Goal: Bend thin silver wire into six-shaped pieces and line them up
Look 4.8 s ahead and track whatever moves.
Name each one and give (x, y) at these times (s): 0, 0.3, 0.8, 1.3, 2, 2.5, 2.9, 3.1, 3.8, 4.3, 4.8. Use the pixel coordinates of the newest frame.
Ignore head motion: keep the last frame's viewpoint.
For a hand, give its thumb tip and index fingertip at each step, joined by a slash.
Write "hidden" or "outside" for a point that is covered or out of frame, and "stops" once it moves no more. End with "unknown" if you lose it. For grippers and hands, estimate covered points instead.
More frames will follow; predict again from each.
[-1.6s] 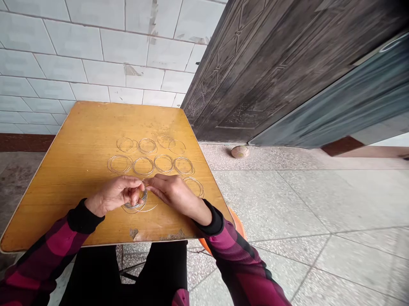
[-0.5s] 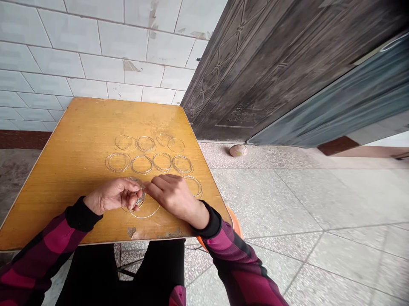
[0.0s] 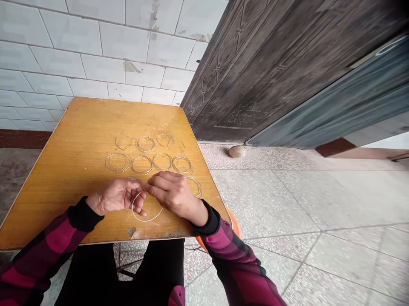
single thin silver wire loop: (147, 205) (150, 209) (147, 177) (146, 180) (146, 179) (144, 178) (145, 183) (145, 183) (141, 182) (141, 172) (138, 183)
left hand: (139, 186)/(143, 197) (141, 193)/(143, 201) (136, 178)/(136, 181) (136, 178)/(136, 182) (135, 177)/(134, 182) (132, 176)/(132, 180) (136, 179)/(135, 186) (136, 177)/(135, 182) (140, 188)/(137, 194) (136, 179)/(143, 181) (130, 165)/(152, 182)
right hand: (149, 189)/(143, 188) (149, 191)/(142, 192) (146, 205)/(149, 153) (137, 205)/(149, 154) (136, 199)/(150, 156) (139, 208)/(156, 151) (137, 213)/(153, 156) (136, 206)/(151, 156) (146, 187)/(136, 186) (152, 179)/(141, 181) (149, 178)/(142, 178)

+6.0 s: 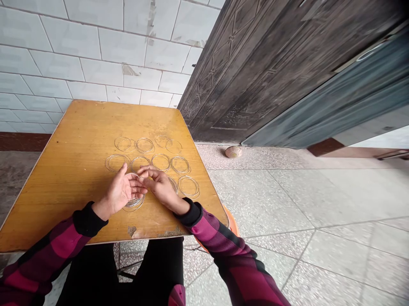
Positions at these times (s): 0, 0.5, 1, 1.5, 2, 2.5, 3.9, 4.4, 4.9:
single thin silver wire loop: (134, 184) (134, 184) (134, 182) (136, 180) (136, 189) (135, 186) (134, 183) (137, 182) (138, 174)
left hand: (126, 164)/(140, 178) (129, 166)/(141, 178) (130, 163)/(143, 175) (128, 165)/(142, 176) (132, 167)/(147, 181) (132, 170)/(134, 170) (139, 180)/(143, 167) (144, 187)/(145, 164) (145, 191)/(142, 160)
right hand: (140, 178)/(140, 183) (140, 177)/(142, 180) (142, 174)/(143, 176) (149, 167)/(145, 172) (149, 179)/(146, 182) (149, 180)/(146, 180) (144, 180)/(140, 177) (148, 177)/(142, 174) (149, 175)/(144, 172)

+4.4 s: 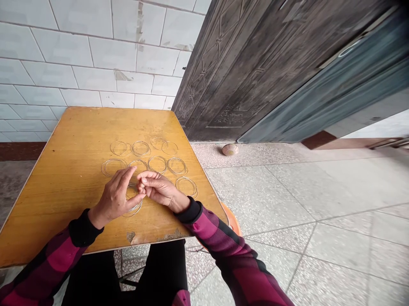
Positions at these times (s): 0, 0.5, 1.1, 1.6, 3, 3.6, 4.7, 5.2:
left hand: (141, 191)/(140, 168) (142, 195)/(137, 164) (142, 197)/(134, 165) (139, 195)/(135, 165) (136, 198)/(136, 169) (137, 197)/(138, 171) (141, 196)/(133, 164) (138, 187)/(130, 163)
right hand: (143, 180)/(138, 178) (144, 178)/(139, 176) (147, 176)/(142, 174) (148, 173)/(141, 173) (144, 177)/(140, 184) (145, 177)/(138, 182) (144, 174)/(143, 177) (140, 179)/(138, 182)

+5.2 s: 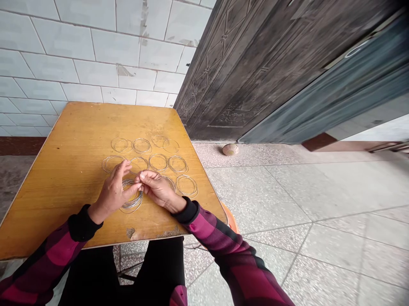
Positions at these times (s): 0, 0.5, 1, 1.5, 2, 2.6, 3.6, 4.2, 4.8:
single thin silver wire loop: (132, 178) (131, 179) (131, 181) (131, 181) (130, 178) (128, 186) (128, 187) (127, 183) (128, 188)
left hand: (139, 184)/(131, 160) (139, 184)/(132, 163) (140, 190)/(135, 164) (140, 189)/(137, 166) (136, 181)/(135, 169) (121, 173)/(133, 166) (128, 175)/(132, 171) (126, 170)/(122, 169) (131, 178)/(131, 173)
right hand: (141, 176)/(139, 179) (143, 174)/(142, 178) (144, 176)/(142, 178) (143, 175)/(142, 176) (143, 174)/(141, 173) (136, 182)/(133, 180) (134, 182)/(132, 180) (140, 178)/(137, 175) (135, 183)/(136, 188)

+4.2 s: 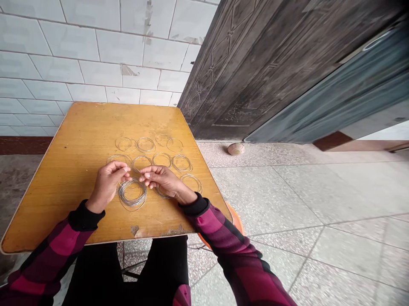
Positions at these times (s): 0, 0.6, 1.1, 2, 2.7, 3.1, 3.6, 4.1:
single thin silver wire loop: (132, 181) (132, 186) (133, 185) (135, 187) (134, 190) hidden hidden hidden
left hand: (130, 168)/(126, 168) (136, 176)/(135, 171) (133, 176)/(135, 175) (137, 172)/(143, 179) (120, 161)/(130, 167) (122, 161)/(127, 166) (125, 173)/(122, 168) (126, 181)/(129, 177)
right hand: (144, 176)/(141, 173) (139, 181)/(140, 187) (140, 179)/(139, 185) (146, 178)/(143, 181) (143, 177)/(144, 180) (137, 181)/(137, 176) (172, 177)/(169, 173) (191, 219)/(186, 214)

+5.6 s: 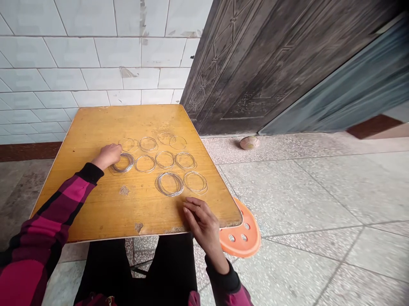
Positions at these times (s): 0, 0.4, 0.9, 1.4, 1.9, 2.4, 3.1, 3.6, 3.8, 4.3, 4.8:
thick dark silver wire coil: (121, 162) (100, 158) (91, 158) stops
bright silver wire coil: (170, 184) (170, 184) (170, 184) (170, 184) (170, 184) (170, 184) (165, 187) (151, 182) (117, 168) (86, 157) (90, 159)
thin silver wire ring bundle: (196, 182) (196, 182) (196, 182) (196, 185) (194, 187) (171, 182) hidden hidden hidden hidden hidden
left hand: (118, 158)/(120, 153) (102, 153)/(100, 153) (89, 152)/(89, 147) (114, 165)/(118, 158) (118, 168)/(124, 162) (122, 173)/(128, 168) (158, 178)/(158, 176) (143, 174)/(147, 174) (114, 160)/(113, 160) (80, 151)/(78, 152) (82, 155)/(79, 156)
right hand: (187, 209)/(182, 205) (186, 210)/(182, 206) (204, 187)/(200, 185) (198, 176)/(198, 176) (203, 179)/(201, 181) (172, 177)/(173, 170) (170, 180)/(173, 178) stops

